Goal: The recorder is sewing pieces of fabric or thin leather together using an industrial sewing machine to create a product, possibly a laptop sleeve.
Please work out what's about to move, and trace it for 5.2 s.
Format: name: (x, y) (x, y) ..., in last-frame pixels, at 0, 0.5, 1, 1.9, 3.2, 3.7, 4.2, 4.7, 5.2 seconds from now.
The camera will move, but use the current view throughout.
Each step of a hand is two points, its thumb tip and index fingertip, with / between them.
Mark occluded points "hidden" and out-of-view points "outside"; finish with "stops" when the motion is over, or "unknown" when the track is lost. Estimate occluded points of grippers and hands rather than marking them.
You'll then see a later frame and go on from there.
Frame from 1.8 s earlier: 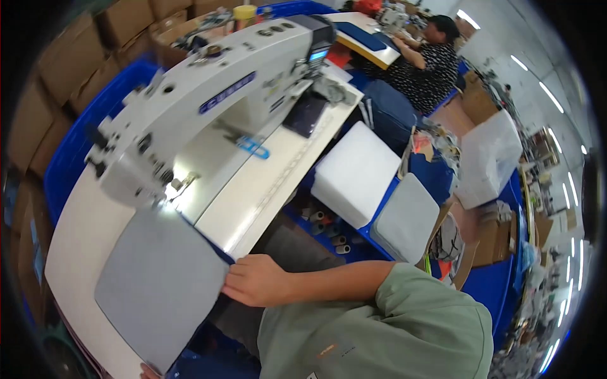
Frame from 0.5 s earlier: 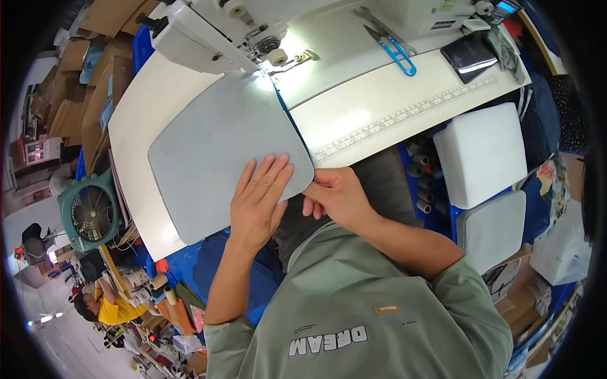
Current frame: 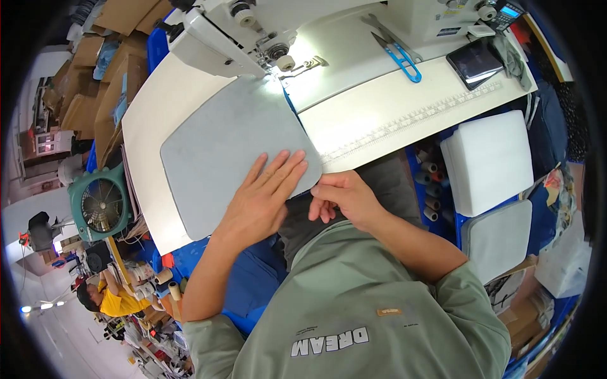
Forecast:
grey and navy sewn fabric panel: (237, 153) (231, 151) (222, 153) (210, 131) (198, 102) (195, 99) (196, 104) (218, 150) (232, 161)
left hand: (276, 201)/(305, 164) (270, 195)/(296, 164) (297, 126)/(292, 110) (283, 108)/(285, 102) (246, 116)/(270, 86) (252, 117)/(275, 96) (258, 112)/(279, 89) (283, 110)/(276, 88) (285, 125)/(276, 113)
right hand: (313, 191)/(311, 201) (324, 186)/(322, 180) (322, 190)/(319, 182) (303, 138)/(308, 138) (306, 90)/(304, 86) (298, 99)/(288, 94) (302, 98)/(287, 88) (317, 115)/(310, 107) (321, 121)/(314, 111)

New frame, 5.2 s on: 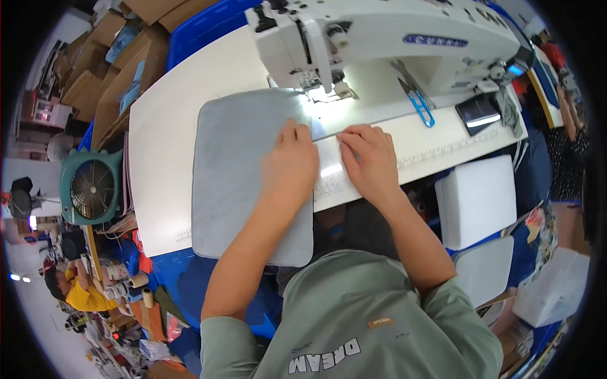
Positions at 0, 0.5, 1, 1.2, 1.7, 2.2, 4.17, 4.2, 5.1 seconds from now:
grey and navy sewn fabric panel: (251, 172) (254, 183) (276, 190) (272, 187) (277, 180) (276, 178) (267, 174) (269, 175) (257, 136)
left hand: (310, 147)/(301, 134) (299, 141)/(298, 135) (315, 144)/(318, 125) (314, 140)/(315, 121) (325, 271)/(324, 266) (302, 242)/(309, 247) (323, 177)/(313, 150) (331, 176)/(323, 149) (321, 139)/(318, 119)
right hand: (345, 148)/(340, 137) (314, 192)/(317, 186) (341, 221)/(339, 236) (336, 220)/(342, 238) (323, 221)/(320, 234) (315, 228)/(316, 236) (348, 245)/(345, 239) (348, 245)/(345, 239) (338, 195)/(340, 191)

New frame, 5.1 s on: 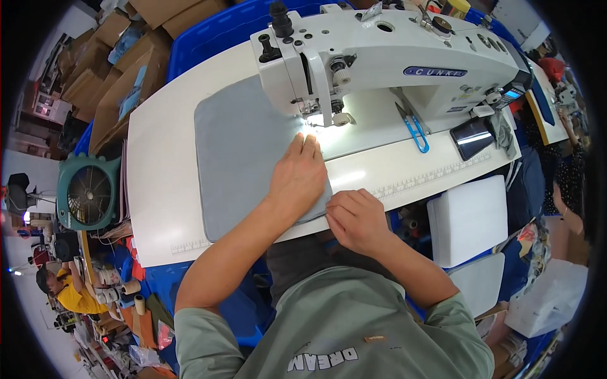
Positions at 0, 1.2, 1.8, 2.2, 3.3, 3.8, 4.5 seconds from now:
grey and navy sewn fabric panel: (254, 156) (241, 123) (239, 104) (239, 99) (229, 144) (223, 160) (126, 197)
left hand: (317, 162)/(315, 141) (270, 177)/(294, 158) (278, 156)/(301, 147) (277, 151)/(300, 139) (297, 158)/(303, 132) (299, 148)/(295, 123) (95, 280)/(85, 263)
right hand: (331, 217)/(333, 214) (315, 170)/(319, 168) (319, 155)/(313, 146) (320, 149)/(312, 137) (321, 146)/(316, 134) (325, 145)/(319, 137) (301, 165)/(298, 158)

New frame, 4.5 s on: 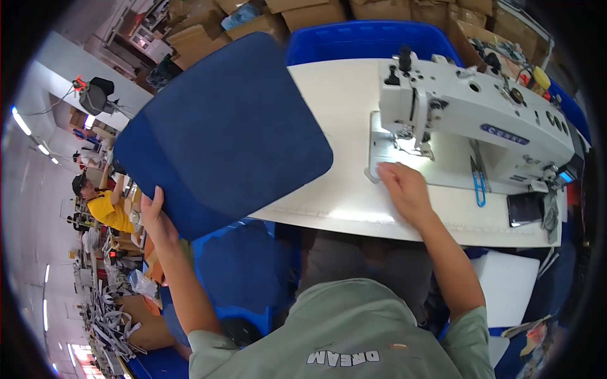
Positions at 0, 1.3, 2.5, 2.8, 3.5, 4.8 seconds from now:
grey and navy sewn fabric panel: (223, 137) (292, 213) hidden hidden hidden hidden
navy blue fabric piece: (242, 265) (242, 265) (242, 265) (242, 265) (224, 263) (332, 175)
left hand: (158, 187)/(155, 171) (228, 219)/(242, 216) (338, 106)/(338, 93) (247, 228)/(245, 212) (229, 276)/(228, 275) (314, 209)/(336, 203)
right hand: (381, 174)/(379, 169) (368, 225)/(374, 228) (395, 201)/(398, 206) (387, 200)/(389, 200) (389, 200)/(392, 199) (428, 308)/(429, 315)

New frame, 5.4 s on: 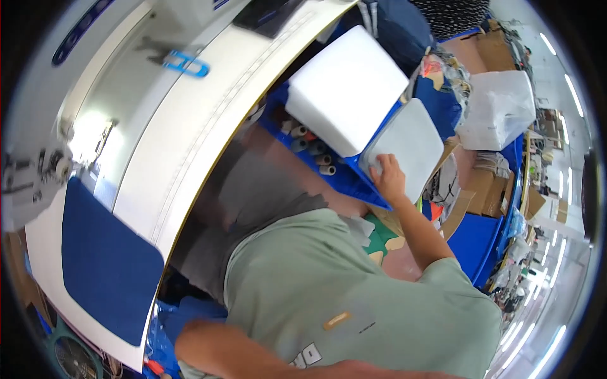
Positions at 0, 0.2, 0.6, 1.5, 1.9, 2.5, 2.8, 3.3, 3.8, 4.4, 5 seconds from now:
navy blue fabric piece: (109, 261) (109, 261) (109, 261) (109, 261) (109, 261) (109, 261) (109, 261) (109, 261) (48, 230) (27, 263) (36, 248)
grey fabric piece: (406, 147) (410, 148) (416, 149) (336, 178) (139, 327) (81, 326) (76, 327) (74, 326) (70, 315) (55, 320) (41, 313)
left hand: outside outside/(469, 338) unknown
right hand: (370, 169)/(378, 161) (374, 167)/(377, 162) (409, 157)/(407, 166) (242, 333)/(235, 282) (177, 271)/(173, 254) (122, 244)/(105, 224) (135, 239)/(120, 232) (141, 257)/(124, 247) (145, 239)/(132, 232) (154, 240)/(140, 226) (147, 239)/(135, 221)

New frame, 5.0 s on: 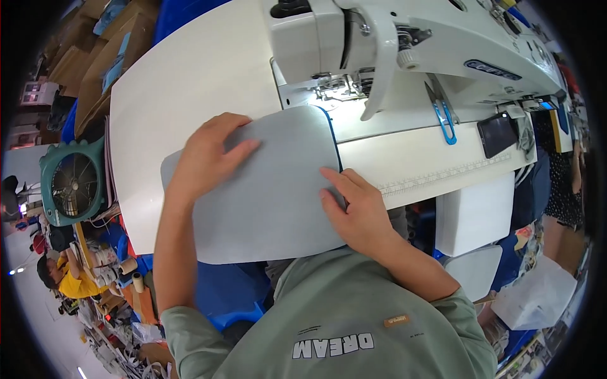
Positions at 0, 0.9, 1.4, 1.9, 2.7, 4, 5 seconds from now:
left hand: (252, 144)/(246, 124) (291, 128)/(300, 115) (294, 128)/(304, 119) (296, 129)/(304, 119) (295, 130)/(304, 118) (315, 122)/(315, 120) (319, 114)/(322, 110)
right hand: (325, 196)/(325, 173) (331, 193)/(326, 168) (332, 194)/(326, 169) (327, 198)/(322, 170) (331, 193)/(327, 166) (348, 179)/(342, 154) (332, 190)/(329, 164)

